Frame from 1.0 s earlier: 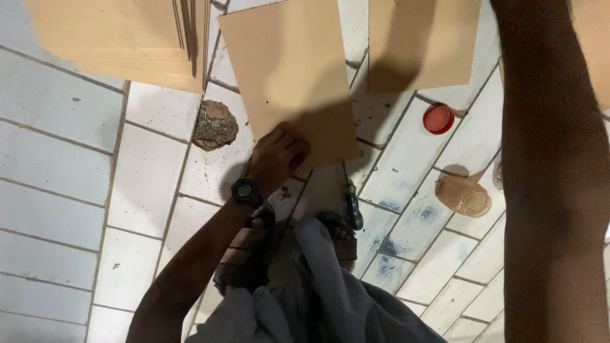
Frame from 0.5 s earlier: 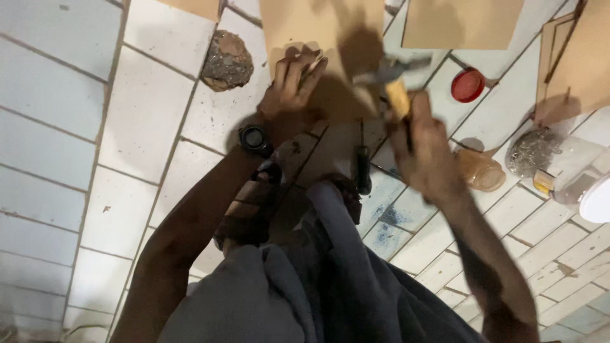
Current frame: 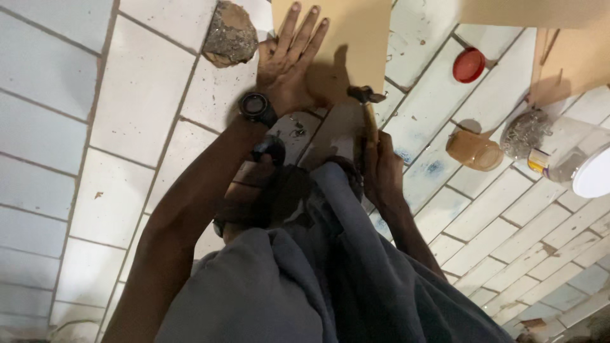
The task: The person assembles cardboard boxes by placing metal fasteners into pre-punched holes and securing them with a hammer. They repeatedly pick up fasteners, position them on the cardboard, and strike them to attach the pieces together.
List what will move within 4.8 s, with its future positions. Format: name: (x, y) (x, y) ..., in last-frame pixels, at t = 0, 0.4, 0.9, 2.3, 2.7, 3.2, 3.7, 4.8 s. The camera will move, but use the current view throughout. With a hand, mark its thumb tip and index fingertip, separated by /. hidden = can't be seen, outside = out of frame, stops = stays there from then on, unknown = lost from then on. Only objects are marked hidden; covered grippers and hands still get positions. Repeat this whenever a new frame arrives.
hammer with wooden handle: (370, 119) (384, 104) (364, 94) (422, 126) stops
tan cardboard sheet with punched hole: (332, 46) (333, 44) (333, 27) (318, 52) (319, 56) (272, 67) (210, 82) (215, 88)
left hand: (325, 101)/(324, 22) (278, 35)/(328, 9) (284, 32)/(330, 6) (302, 82)/(264, 48) (300, 60)/(280, 52) (254, 56)/(253, 54) (211, 150)/(210, 149) (300, 113)/(299, 102)
right hand: (368, 141)/(369, 132) (366, 131)/(375, 117) (357, 132)/(367, 120) (321, 129)/(320, 117) (312, 134)/(313, 115) (355, 140)/(357, 139) (354, 137)/(356, 130) (321, 114)/(324, 101)

